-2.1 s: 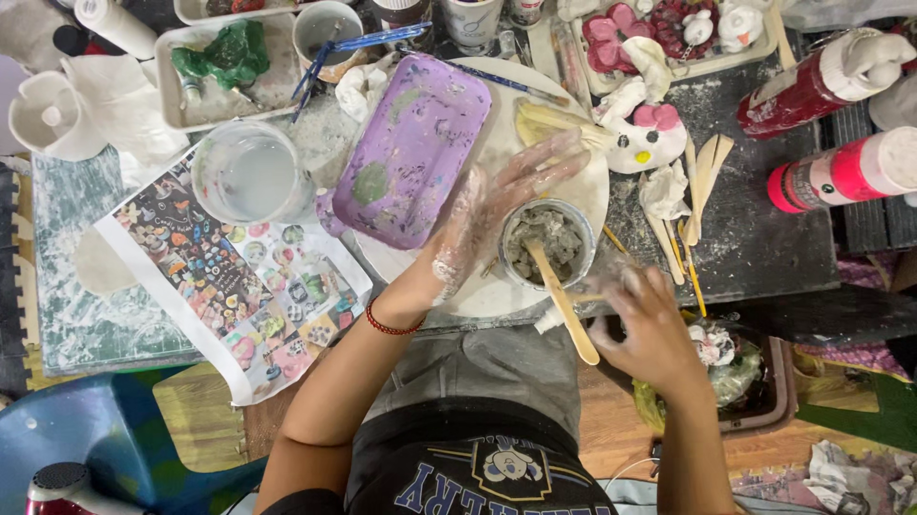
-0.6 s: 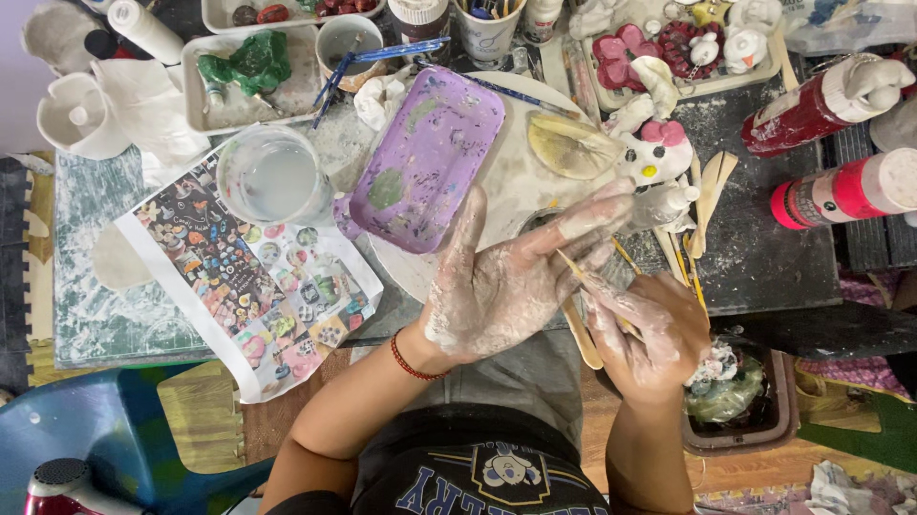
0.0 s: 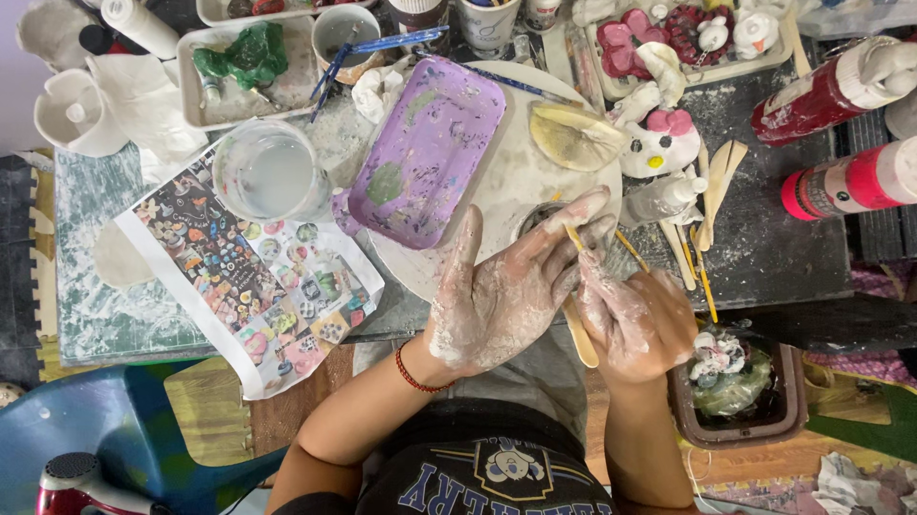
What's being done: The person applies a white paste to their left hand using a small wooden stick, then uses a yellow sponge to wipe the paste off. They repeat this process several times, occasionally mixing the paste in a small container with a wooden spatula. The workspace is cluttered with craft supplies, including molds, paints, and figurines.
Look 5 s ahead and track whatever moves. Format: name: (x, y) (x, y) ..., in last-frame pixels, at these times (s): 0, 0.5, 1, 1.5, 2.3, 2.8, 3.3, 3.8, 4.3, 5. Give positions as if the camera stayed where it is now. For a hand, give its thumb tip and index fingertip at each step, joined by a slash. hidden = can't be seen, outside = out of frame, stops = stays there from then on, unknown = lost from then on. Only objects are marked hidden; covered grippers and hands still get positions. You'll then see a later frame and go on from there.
thin wooden sculpting stick: (592, 263) (643, 272) (662, 293) (605, 290) (662, 280) (662, 302) (633, 256) (596, 283) (666, 271) (636, 358)
left hand: (468, 207)/(600, 203) (436, 221)/(553, 195) (441, 211)/(541, 178) (450, 206)/(590, 218) (442, 211)/(567, 204) (450, 203)/(588, 206) (464, 213)/(594, 214) (444, 250)/(593, 225) (441, 273)/(535, 193) (540, 407)/(490, 193)
right hand: (580, 274)/(595, 265) (632, 260)/(639, 243) (656, 291)/(658, 266) (605, 297)/(614, 285) (653, 280)/(660, 259) (659, 297)/(657, 291) (625, 274)/(637, 259) (598, 295)/(615, 290) (655, 270)/(658, 253) (636, 356)/(634, 338)

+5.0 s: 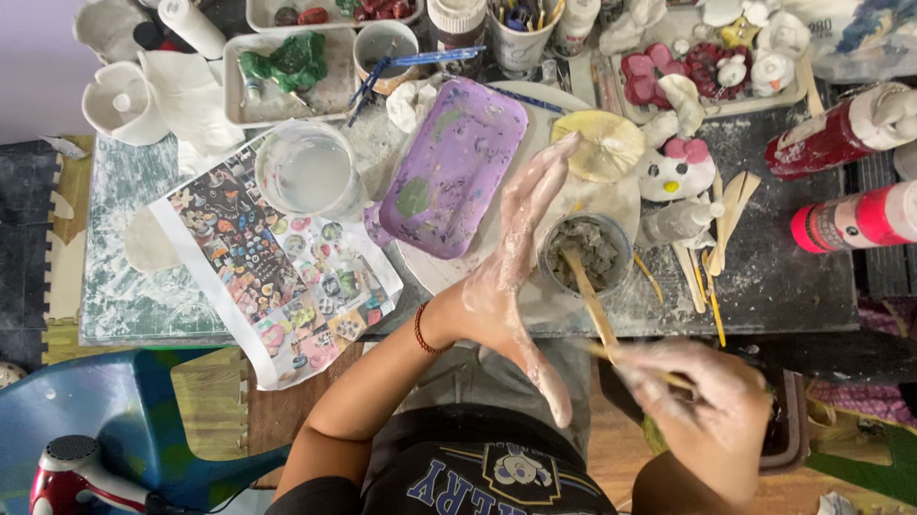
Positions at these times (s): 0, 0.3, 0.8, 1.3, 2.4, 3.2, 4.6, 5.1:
thin wooden sculpting stick: (640, 368) (620, 373) (688, 349) (679, 284) (640, 260) (699, 273) (654, 265) (664, 268)
left hand: (547, 411)/(517, 197) (551, 395)/(529, 167) (604, 314)/(533, 126) (593, 269)/(570, 94) (579, 269)/(647, 100) (591, 238)/(614, 88) (607, 308)/(655, 103) (607, 291)/(643, 84)
right hand: (641, 366)/(639, 348) (620, 374)/(620, 359) (676, 339)/(677, 333) (677, 289)/(675, 268) (654, 277)/(632, 248) (698, 276)/(696, 258) (667, 275)/(658, 255) (676, 281)/(667, 260)

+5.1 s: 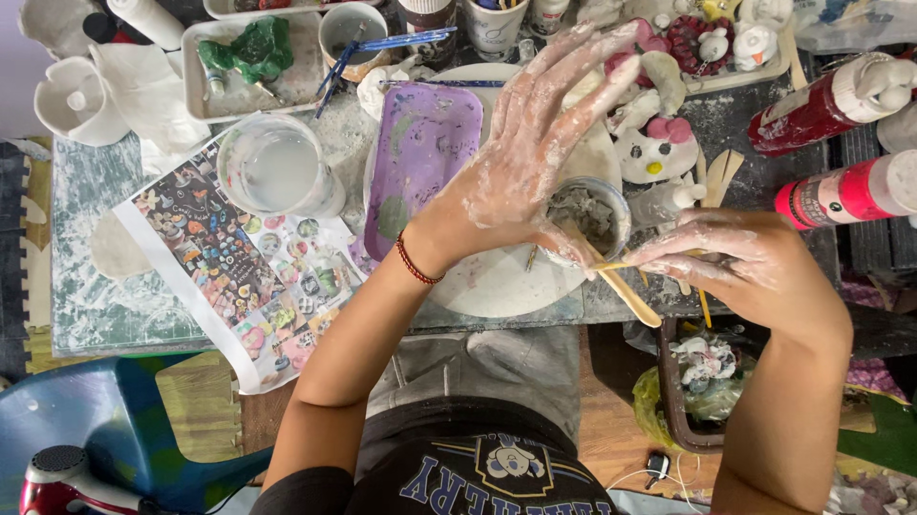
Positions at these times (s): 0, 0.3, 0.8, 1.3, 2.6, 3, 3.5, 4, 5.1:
thin wooden sculpting stick: (649, 259) (686, 237) (695, 266) (683, 260) (683, 260) (683, 260) (683, 260) hidden hidden
wide wooden spatula: (616, 280) (616, 280) (616, 280) (616, 280) (616, 280) (616, 280) (652, 322) (626, 249) (635, 294)
small cup of gray clay paste: (585, 222) (585, 222) (585, 222) (585, 222) (585, 222) (585, 222) (585, 222) (529, 258) (515, 256)
purple plastic tray: (424, 172) (424, 172) (424, 172) (424, 172) (432, 147) stops
left hand: (592, 283)/(618, 73) (602, 258)/(584, 53) (580, 202)/(567, 162) (555, 217)/(572, 175) (614, 119)/(625, 103) (625, 131)/(636, 45) (543, 254)/(518, 161) (574, 317)/(524, 208) (557, 328)/(531, 230)
right hand: (662, 271)/(652, 251) (679, 243)/(675, 231) (693, 265)/(690, 254) (625, 289)/(632, 260) (609, 287)/(632, 253) (605, 307)/(626, 280) (647, 323)/(653, 310) (638, 254)/(638, 242) (644, 321)/(653, 308)

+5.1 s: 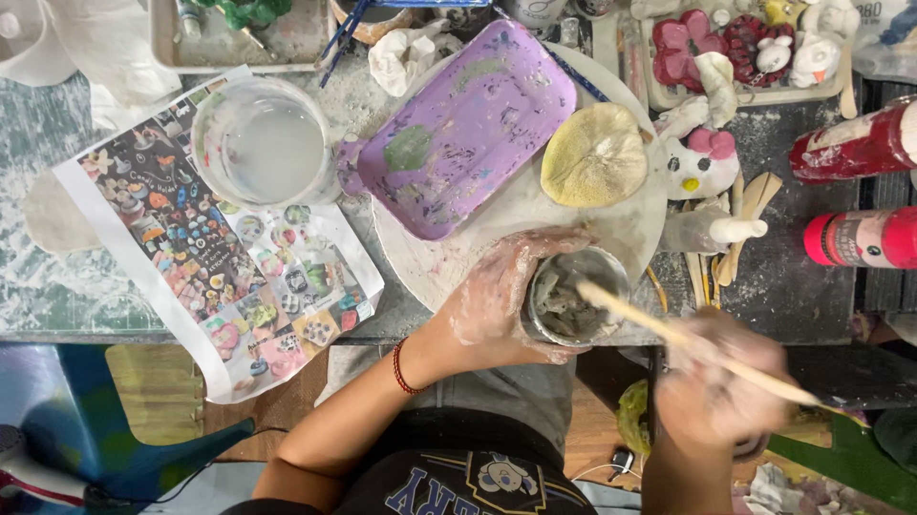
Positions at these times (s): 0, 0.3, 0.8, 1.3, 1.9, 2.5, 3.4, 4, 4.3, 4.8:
wide wooden spatula: (695, 345) (650, 360) (662, 359) (698, 365) (618, 320) (688, 340) (631, 311) (645, 322) (620, 318) (623, 283)
left hand: (580, 352)/(574, 246) (582, 353)/(579, 248) (587, 352)/(584, 243) (586, 357)/(581, 243) (584, 354)/(593, 239) stops
right hand: (678, 357)/(689, 344) (636, 337)/(641, 333) (651, 341)/(653, 329) (717, 399)/(689, 357) (604, 328)/(614, 308) (648, 318)/(645, 295) (659, 310)/(652, 294) (715, 341)/(699, 338) (669, 345)/(662, 347) (728, 308)/(699, 338)

